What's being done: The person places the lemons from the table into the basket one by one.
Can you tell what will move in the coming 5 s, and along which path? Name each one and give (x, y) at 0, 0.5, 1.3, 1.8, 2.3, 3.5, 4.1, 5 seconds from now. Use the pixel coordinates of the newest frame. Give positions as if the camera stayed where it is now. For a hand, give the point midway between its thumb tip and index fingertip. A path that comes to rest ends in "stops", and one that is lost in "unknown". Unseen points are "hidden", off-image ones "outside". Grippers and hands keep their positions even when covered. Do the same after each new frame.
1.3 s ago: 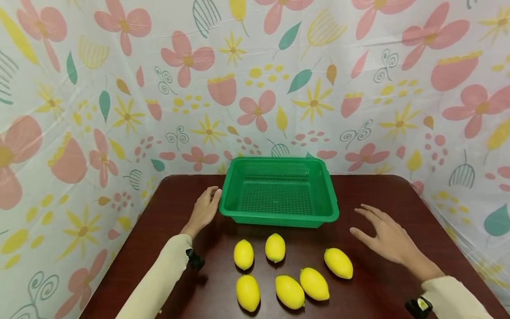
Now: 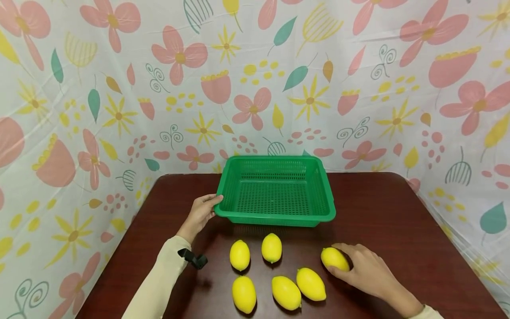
yellow lemon: (335, 260) (342, 248) (314, 183) (298, 172) (293, 178) stops
right hand: (336, 257) (343, 243) (317, 181) (301, 171) (297, 177) (299, 165) (316, 216) (314, 280)

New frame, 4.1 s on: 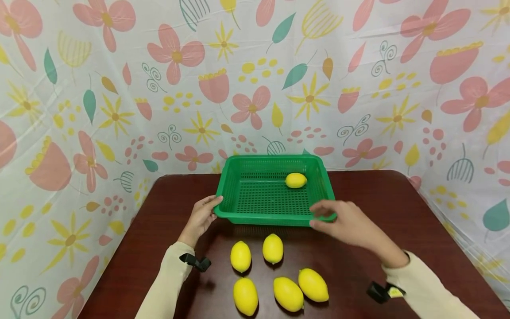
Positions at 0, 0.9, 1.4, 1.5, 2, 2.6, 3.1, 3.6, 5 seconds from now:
yellow lemon: (313, 284) (313, 284) (313, 283) (315, 283) (321, 270) (319, 229) (307, 197) (292, 176) (273, 180)
right hand: (317, 216) (316, 281) (317, 281) (319, 281) (324, 265) (324, 226) (311, 193) (295, 172) (279, 179)

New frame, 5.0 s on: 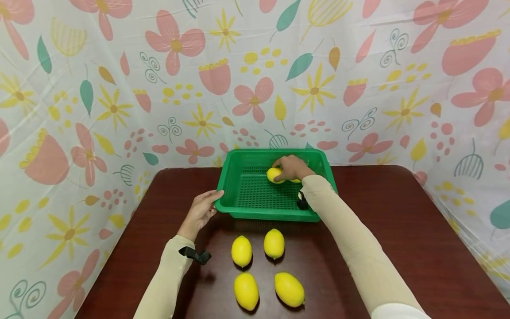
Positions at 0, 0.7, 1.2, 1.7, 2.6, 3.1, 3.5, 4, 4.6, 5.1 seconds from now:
yellow lemon: (289, 290) (289, 290) (289, 290) (289, 290) (289, 290) (290, 289) (290, 288) (293, 281) (294, 242) (284, 198)
right hand: (281, 174) (283, 160) (297, 190) (299, 256) (291, 290) (292, 290) (292, 288) (294, 280) (296, 241) (290, 199)

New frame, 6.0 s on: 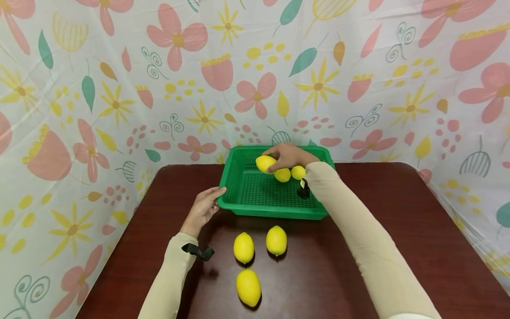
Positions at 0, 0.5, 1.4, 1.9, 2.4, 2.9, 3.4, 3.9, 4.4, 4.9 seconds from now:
right hand: (273, 164) (269, 166) (267, 162) (273, 159) (285, 208) (292, 239) (284, 238) stops

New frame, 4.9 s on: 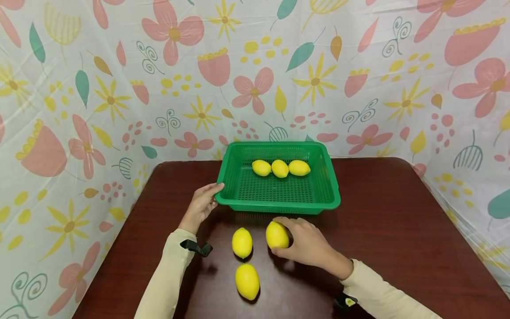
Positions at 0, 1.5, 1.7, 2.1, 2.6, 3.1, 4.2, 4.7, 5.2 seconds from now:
yellow lemon: (277, 236) (272, 178) (267, 173) (261, 169) (256, 170) (254, 177) stops
right hand: (281, 235) (275, 177) (271, 172) (265, 169) (262, 170) (261, 178) (260, 179) (260, 228) (257, 267)

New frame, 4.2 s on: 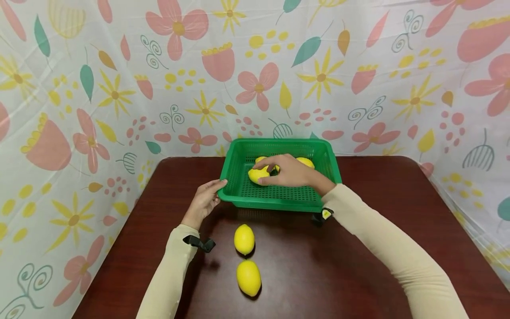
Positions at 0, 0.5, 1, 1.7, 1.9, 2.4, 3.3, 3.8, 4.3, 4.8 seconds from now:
yellow lemon: (249, 278) (249, 278) (249, 278) (249, 277) (249, 278) (253, 276) (272, 246) (284, 216) (291, 186) (293, 167)
right hand: (263, 176) (263, 226) (260, 265) (253, 276) (252, 278) (256, 277) (275, 246) (286, 215) (295, 187) (297, 168)

